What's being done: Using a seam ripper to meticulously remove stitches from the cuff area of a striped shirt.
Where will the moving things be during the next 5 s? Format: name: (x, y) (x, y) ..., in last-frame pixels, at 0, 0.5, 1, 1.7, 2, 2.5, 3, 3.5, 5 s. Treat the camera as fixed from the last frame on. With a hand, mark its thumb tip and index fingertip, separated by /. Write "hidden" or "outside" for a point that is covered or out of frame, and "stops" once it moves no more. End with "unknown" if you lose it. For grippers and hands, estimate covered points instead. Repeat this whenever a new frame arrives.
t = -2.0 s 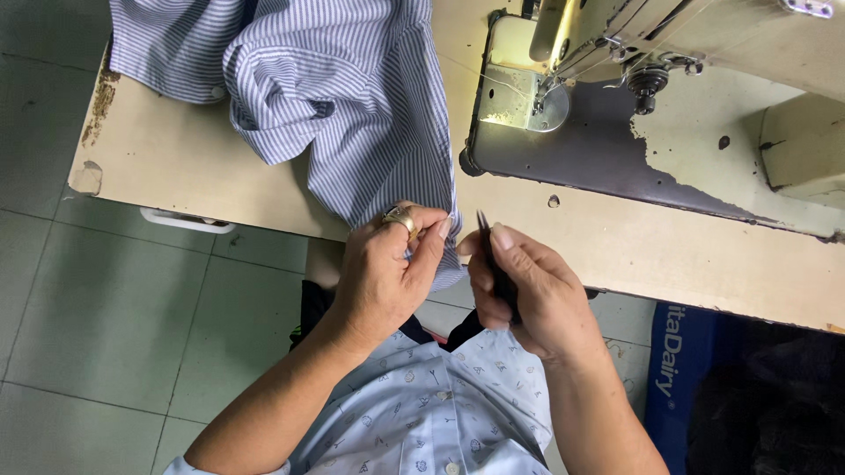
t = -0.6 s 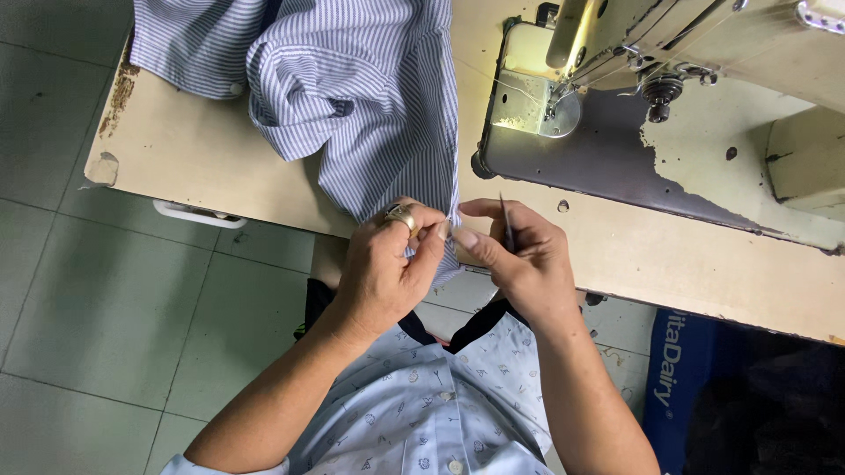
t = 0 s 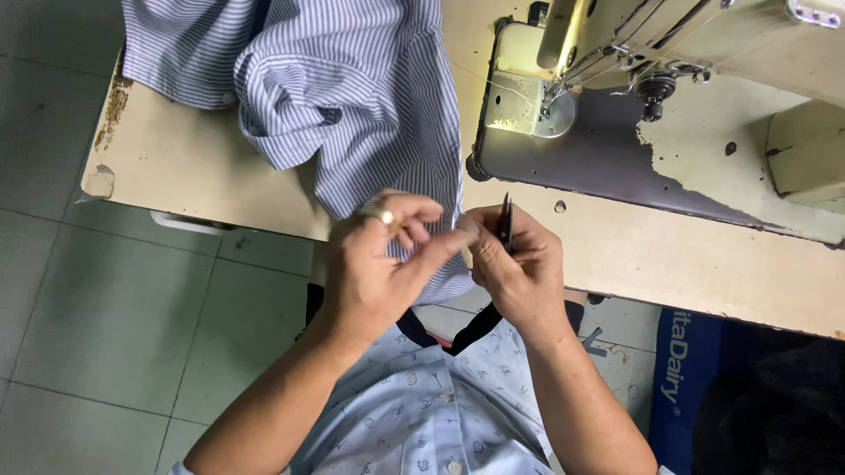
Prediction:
black thread snips: (506, 231) (490, 236) (505, 220) (511, 220) (513, 215) (507, 290) (504, 289) (500, 287) (512, 237)
left hand: (451, 230)/(434, 213) (426, 226)/(425, 219) (462, 236)/(446, 239) (457, 233)/(457, 241) (451, 235)/(454, 247) (454, 237)/(454, 250) (455, 237)/(453, 245) (453, 237)/(454, 249) (452, 223)/(450, 223)
right hand: (464, 231)/(461, 236) (460, 228)/(457, 233) (470, 221)/(467, 234) (473, 213)/(468, 227) (504, 211)/(477, 221) (499, 256)/(467, 284) (487, 251)/(473, 293) (473, 249)/(471, 281) (469, 231)/(462, 237)

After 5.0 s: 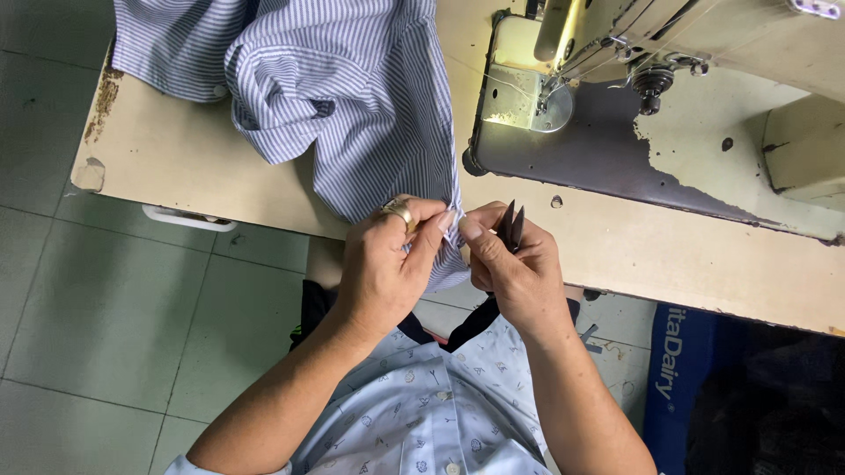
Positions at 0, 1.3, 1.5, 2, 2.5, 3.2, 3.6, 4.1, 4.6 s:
black thread snips: (508, 235) (478, 256) (486, 253) (477, 262) (506, 225) (505, 226) (485, 269) (466, 255) (466, 251)
left hand: (448, 220)/(445, 220) (446, 234)/(458, 235) (442, 228)/(453, 233) (438, 231)/(451, 233) (441, 235)/(446, 241) (442, 226)/(453, 229) stops
right hand: (465, 229)/(458, 235) (480, 222)/(459, 256) (492, 223)/(463, 257) (478, 231)/(454, 267) (471, 227)/(465, 226) (466, 226)/(465, 233) (494, 236)/(457, 270) (473, 238)/(453, 264) (476, 230)/(462, 275)

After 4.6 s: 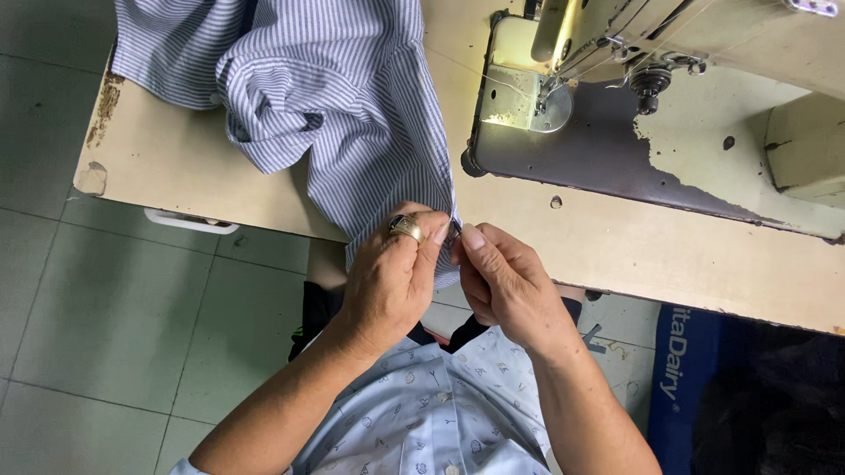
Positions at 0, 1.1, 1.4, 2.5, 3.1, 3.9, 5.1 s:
black thread snips: (465, 253) (472, 253) (505, 228) (472, 268) (494, 239) (509, 254) (495, 221)
right hand: (474, 233)/(460, 278) (457, 247)/(470, 249) (478, 226)/(471, 233) (470, 233)/(457, 268) (456, 237)/(460, 231) (513, 229)/(476, 242) (478, 230)/(468, 250)

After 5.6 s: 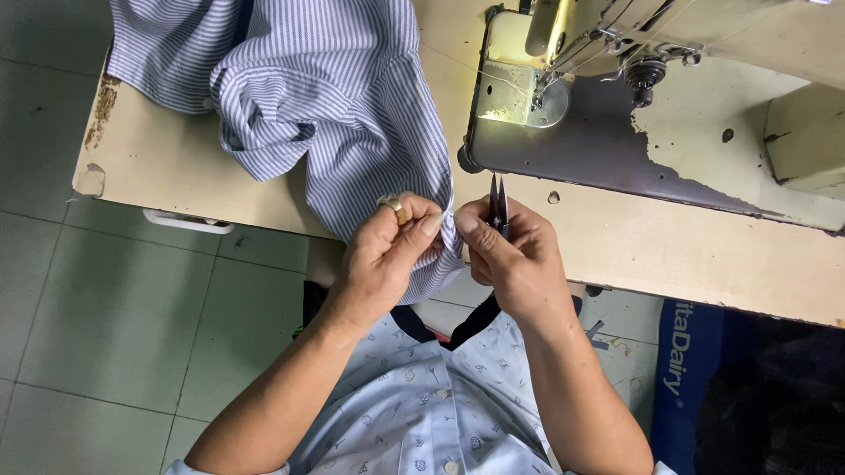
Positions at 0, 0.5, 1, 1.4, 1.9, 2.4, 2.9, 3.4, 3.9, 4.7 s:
black thread snips: (499, 215) (491, 230) (476, 264) (466, 260) (511, 221) (494, 205) (489, 223) (496, 216) (490, 222) (507, 185)
left hand: (435, 226)/(443, 234) (440, 222)/(446, 222) (438, 225)/(447, 223) (439, 228)/(448, 229) (437, 222)/(445, 228) (450, 236)/(438, 238) (424, 234)/(431, 239) (429, 228)/(436, 230) (421, 232)/(424, 234) (443, 201)/(445, 205)
right hand: (462, 222)/(459, 233) (495, 228)/(473, 233) (475, 227)/(453, 260) (463, 226)/(451, 257) (474, 224)/(473, 216) (463, 210)/(460, 220) (445, 228)/(448, 222) (462, 220)/(457, 229) (459, 218)/(449, 219) (466, 186)/(467, 194)

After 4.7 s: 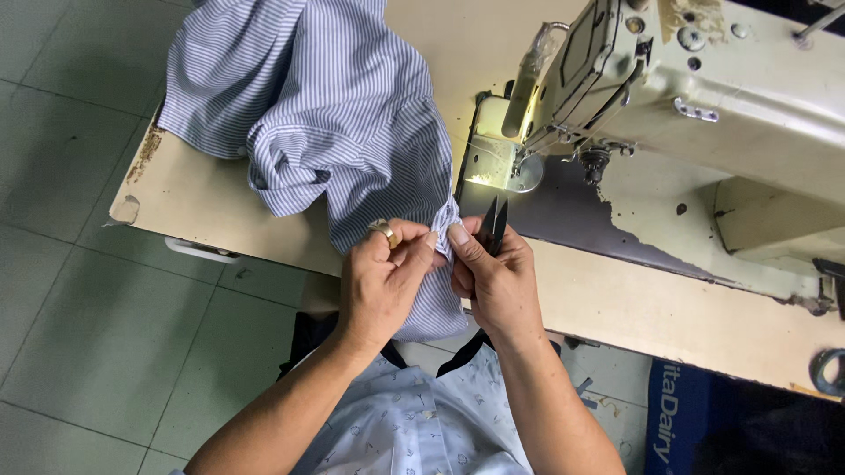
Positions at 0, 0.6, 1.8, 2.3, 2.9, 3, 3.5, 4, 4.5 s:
black thread snips: (491, 235) (496, 232) (497, 291) (494, 285) (486, 287) (489, 284) (500, 254) (523, 236) (504, 251)
left hand: (434, 245)/(436, 248) (444, 242)/(448, 249) (458, 230)/(459, 242) (458, 240)/(455, 251) (454, 248)/(456, 255) (451, 242)/(451, 252) (451, 250)/(453, 249) (463, 256)/(466, 261) (464, 247)/(451, 255)
right hand: (455, 233)/(457, 241) (457, 236)/(458, 239) (500, 256)/(465, 276) (492, 248)/(466, 272) (475, 246)/(465, 280) (479, 245)/(466, 281) (467, 241)/(468, 241) (490, 244)/(486, 249) (465, 248)/(462, 252)

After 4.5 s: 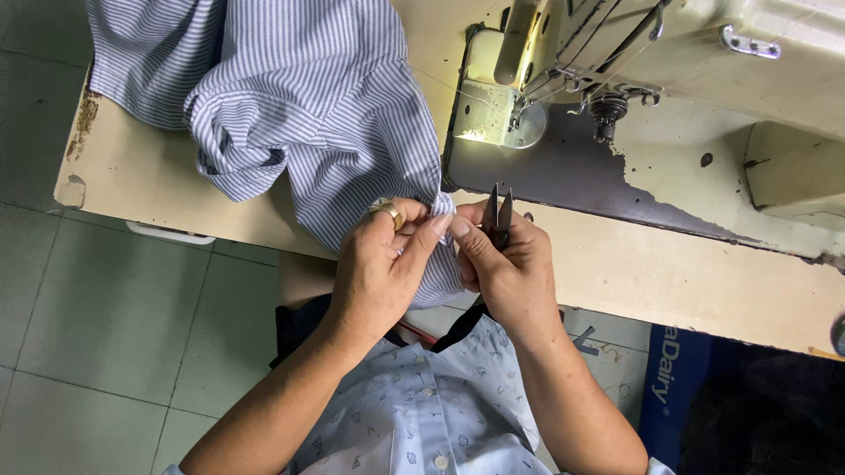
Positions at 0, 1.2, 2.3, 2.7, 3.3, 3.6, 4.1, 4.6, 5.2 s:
black thread snips: (496, 224) (499, 290) (493, 276) (497, 233) (488, 229) (503, 217) (507, 282) (486, 281) (486, 283)
left hand: (450, 223)/(437, 231) (452, 228)/(452, 238) (445, 237)/(450, 237) (446, 233)/(442, 237) (433, 219)/(440, 217) (448, 230)/(449, 239) stops
right hand: (453, 224)/(449, 227) (502, 251)/(464, 270) (468, 231)/(460, 268) (455, 234)/(462, 227) (458, 229)/(460, 236) (463, 227)/(463, 242) (515, 242)/(475, 260) (486, 240)/(457, 268) (483, 245)/(458, 271)

